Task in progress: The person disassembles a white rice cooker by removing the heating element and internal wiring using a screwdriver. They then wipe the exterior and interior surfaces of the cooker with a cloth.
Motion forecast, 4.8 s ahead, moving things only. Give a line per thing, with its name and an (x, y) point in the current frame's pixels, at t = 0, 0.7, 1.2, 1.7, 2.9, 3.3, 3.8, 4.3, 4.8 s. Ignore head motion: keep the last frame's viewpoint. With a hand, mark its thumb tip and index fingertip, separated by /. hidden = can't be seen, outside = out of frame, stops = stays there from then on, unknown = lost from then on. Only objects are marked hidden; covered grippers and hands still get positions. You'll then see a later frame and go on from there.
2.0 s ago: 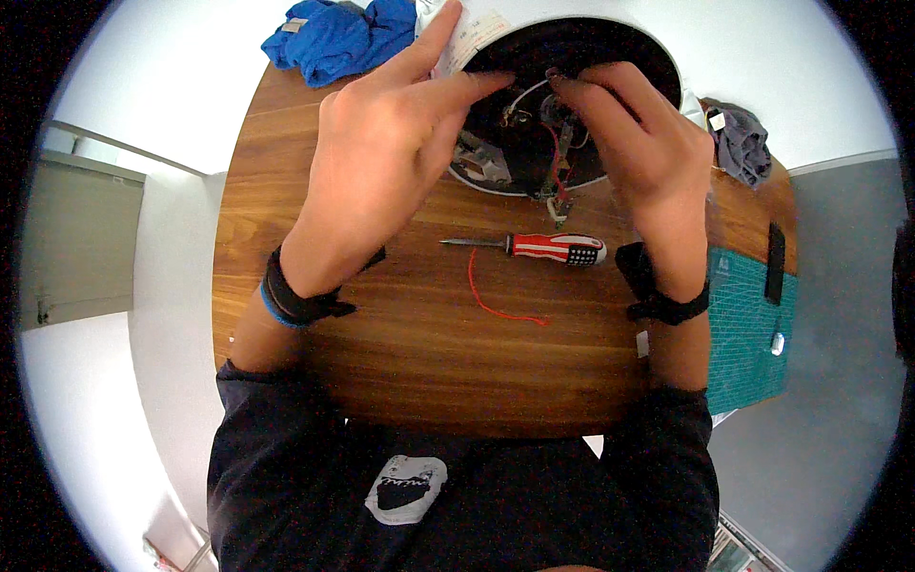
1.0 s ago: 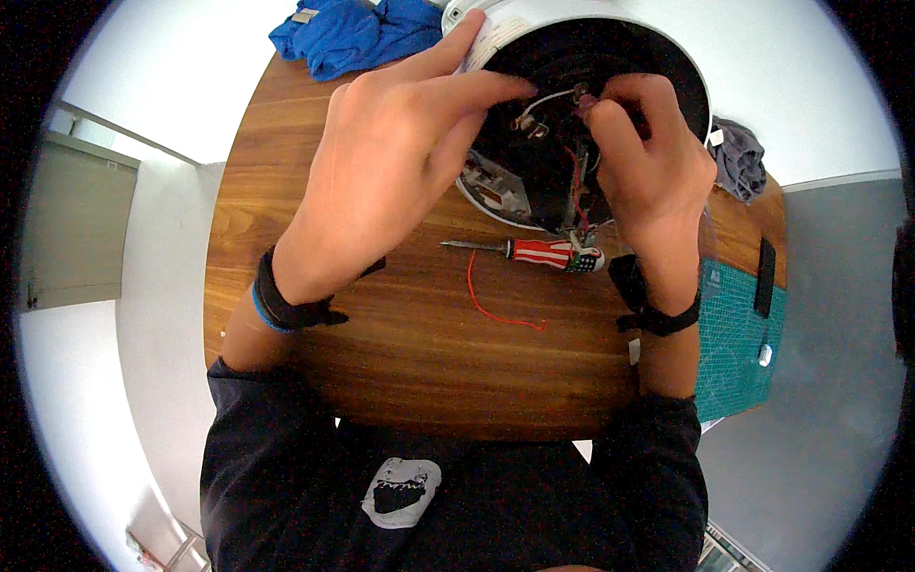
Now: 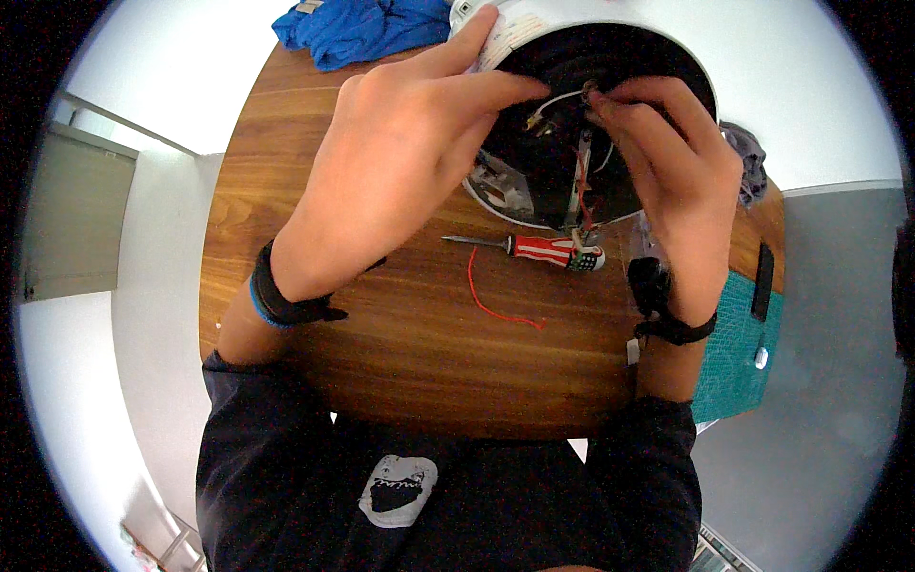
left hand: (494, 102)/(531, 69) (459, 98)/(520, 78) (458, 99)/(520, 80) (459, 101)/(519, 76) (462, 106)/(526, 80) (470, 116)/(536, 91) (469, 123)/(542, 96) (488, 130)/(525, 97) (462, 112)/(528, 89)
right hand: (612, 125)/(606, 105) (598, 118)/(609, 89) (584, 110)/(603, 93) (593, 114)/(614, 102) (599, 106)/(606, 71) (597, 119)/(609, 92) (607, 120)/(618, 105) (606, 119)/(621, 98) (601, 131)/(617, 104)

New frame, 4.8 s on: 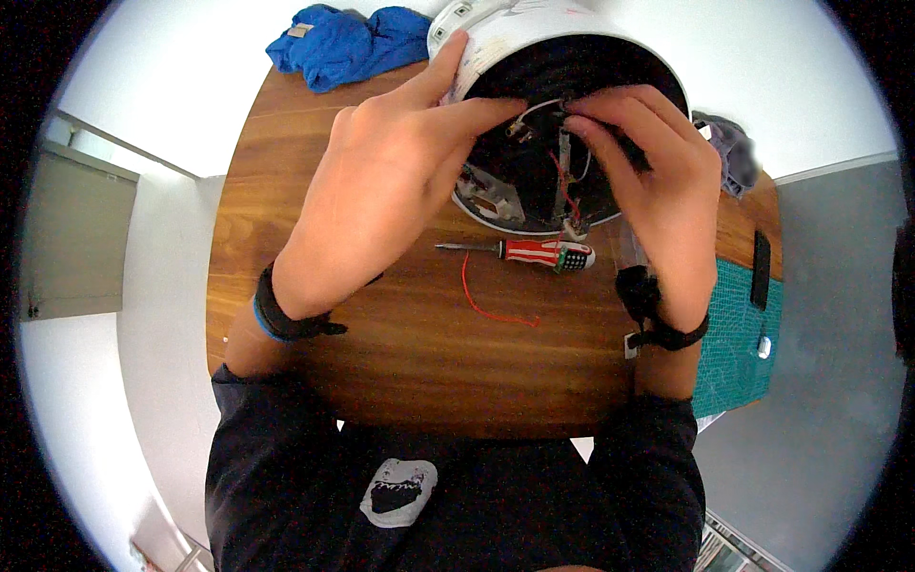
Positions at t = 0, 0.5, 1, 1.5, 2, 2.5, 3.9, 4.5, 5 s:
white rice cooker: (563, 112) (521, 75) (498, 70) (490, 71) (483, 75) (483, 75) (498, 77) stops
metal switch lever with triangular bracket: (566, 186) (565, 108) (570, 60) (532, 33) (533, 44) (543, 47) (504, 77) hidden hidden
white wire: (545, 103) (537, 48) (515, 42) (473, 39) (465, 39) (471, 37) (468, 66) stops
left hand: (444, 125)/(503, 99) (413, 82)/(453, 48) (413, 88)/(433, 55) (423, 102)/(435, 67) (440, 97)/(429, 74) (433, 83)/(428, 66) (427, 159)/(407, 112) (421, 153)/(411, 119) (424, 148)/(419, 113)
right hand: (575, 132)/(588, 105) (573, 142)/(585, 78) (570, 80)/(570, 30) (542, 46)/outside (538, 59)/(517, 12) (539, 60)/(516, 14) (484, 91)/(483, 68) (487, 86)/(480, 67) (498, 83)/(485, 62)

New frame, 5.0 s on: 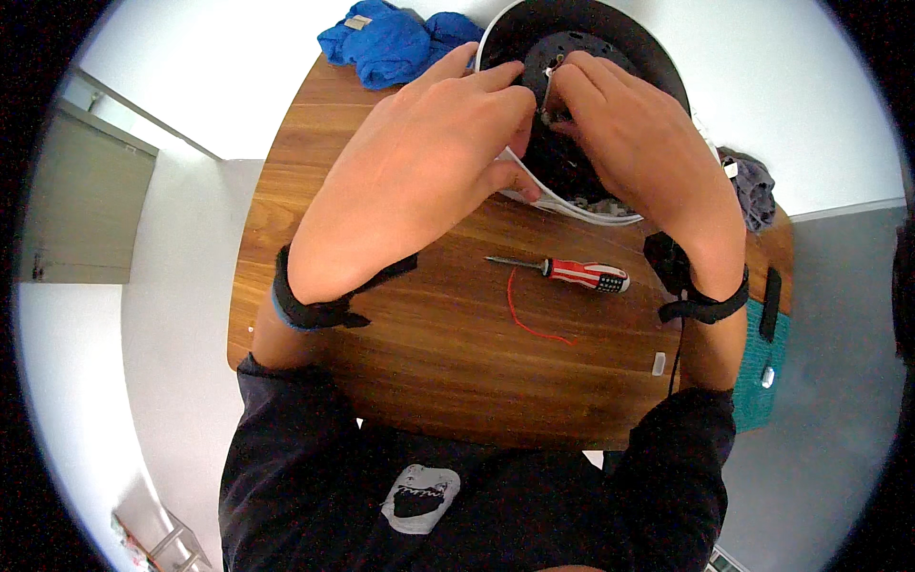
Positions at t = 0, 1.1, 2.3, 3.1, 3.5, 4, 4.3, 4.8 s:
metal switch lever with triangular bracket: hidden (598, 118) hidden (604, 105) (602, 101) (601, 94) (603, 100) (605, 113)
white wire: (548, 89) (556, 96) (559, 91) (569, 107) (575, 155) stops
right hand: (573, 116)/(565, 93) (570, 125)/(582, 101) (567, 123)/(573, 123) (604, 118)/(601, 90) (618, 109)/(613, 84) (618, 103)/(601, 76) (628, 112)/(608, 83) (597, 104)/(590, 87)

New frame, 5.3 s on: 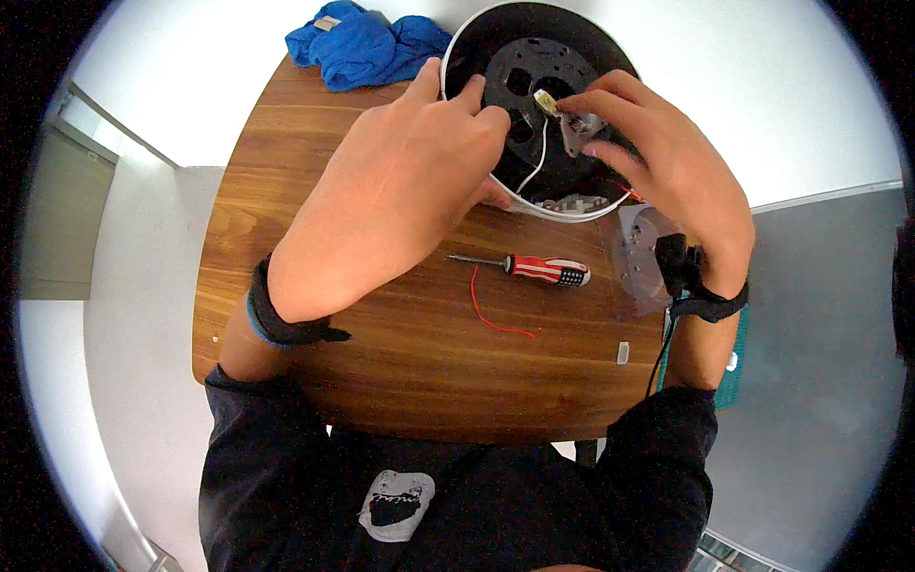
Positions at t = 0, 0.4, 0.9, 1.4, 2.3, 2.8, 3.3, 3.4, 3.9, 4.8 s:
white wire: (542, 157) (542, 157) (586, 180) (628, 120) (592, 296) (580, 260) (557, 232) stops
left hand: (469, 179)/(470, 149) (468, 178)/(469, 148) (468, 177)/(468, 148) (472, 175)/(473, 143) (470, 179)/(456, 146) (467, 182)/(455, 145) (470, 177)/(463, 144) (469, 176)/(463, 144) (469, 142)/(465, 104) (471, 104)/(467, 54)
right hand: (598, 146)/(572, 103) (593, 139)/(558, 97) (601, 180)/(596, 168) (668, 158)/(642, 136) (611, 341)/(599, 337) (595, 262)/(584, 249) (590, 206)/(587, 127) (588, 203)/(587, 116) (613, 181)/(630, 155) (570, 157)/(579, 80)

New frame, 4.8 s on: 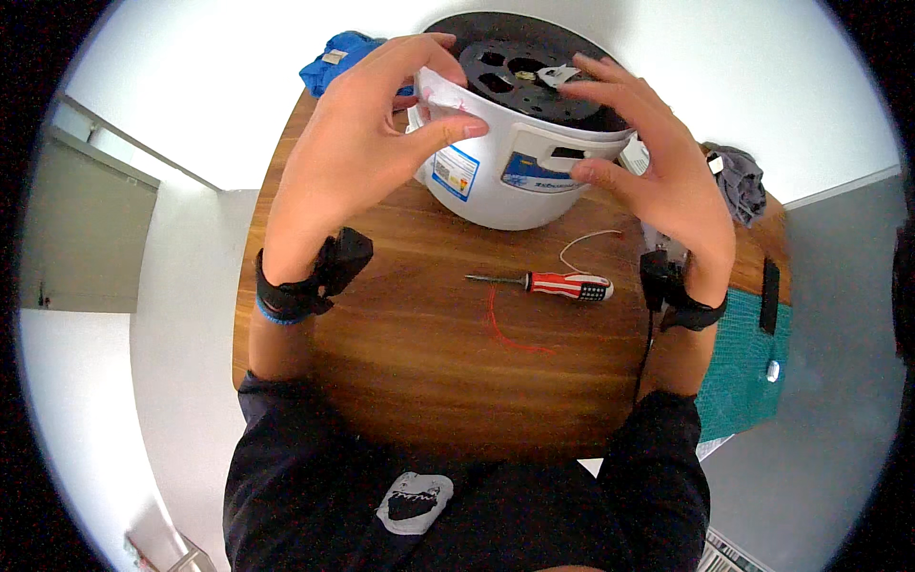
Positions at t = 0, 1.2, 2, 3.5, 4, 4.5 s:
white rice cooker: (523, 126) (539, 135) (519, 119) (455, 116) (433, 101) (431, 104)
left hand: (463, 127)/(452, 77) (421, 122)/(415, 40) (465, 121)/(412, 77) (427, 116)/(405, 71) (395, 54)/(366, 69) (383, 50)/(361, 64)
right hand: (573, 169)/(570, 86) (646, 182)/(631, 135) (593, 165)/(612, 76) (510, 230)/(499, 194) (493, 219)/(481, 171) (469, 202)/(467, 178)

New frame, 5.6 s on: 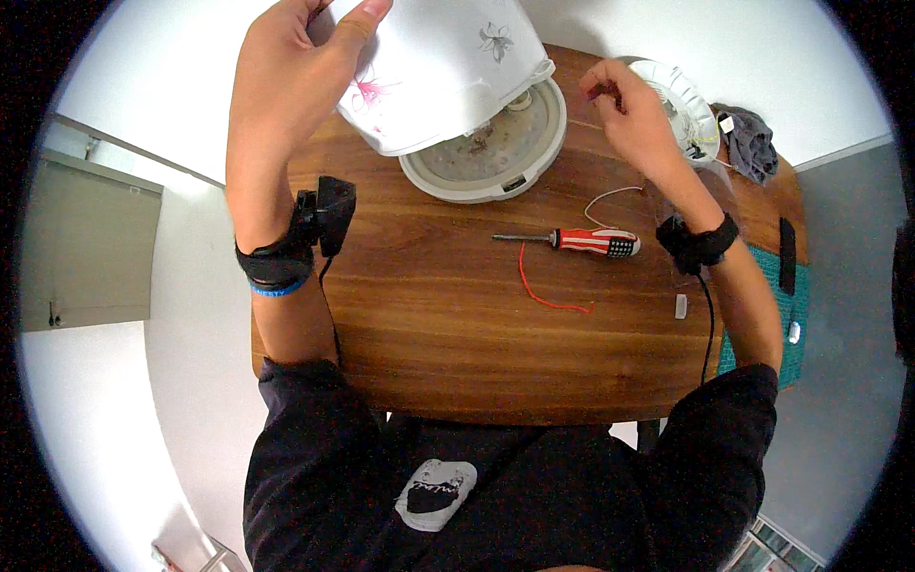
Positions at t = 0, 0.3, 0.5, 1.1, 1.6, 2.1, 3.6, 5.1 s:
white rice cooker: (436, 64) (439, 66) (439, 65) (440, 64) (465, 70) (530, 53) (547, 89) (529, 95)
metal switch lever with triangular bracket: hidden hidden hidden hidden hidden hidden (470, 40) (471, 64)
left hand: outside/(360, 28) (364, 0)/(349, 18) (361, 2)/(352, 10) outside/(353, 10) outside/(374, 12) (480, 17)/(439, 7) (462, 72)/(463, 13) (469, 85)/(472, 27)
right hand: (599, 94)/(578, 76) (518, 165)/(496, 137) (515, 149)/(495, 121) (453, 132)/(431, 91) (497, 172)/(475, 115) (578, 93)/(562, 52) (590, 118)/(587, 48) (580, 114)/(573, 40)

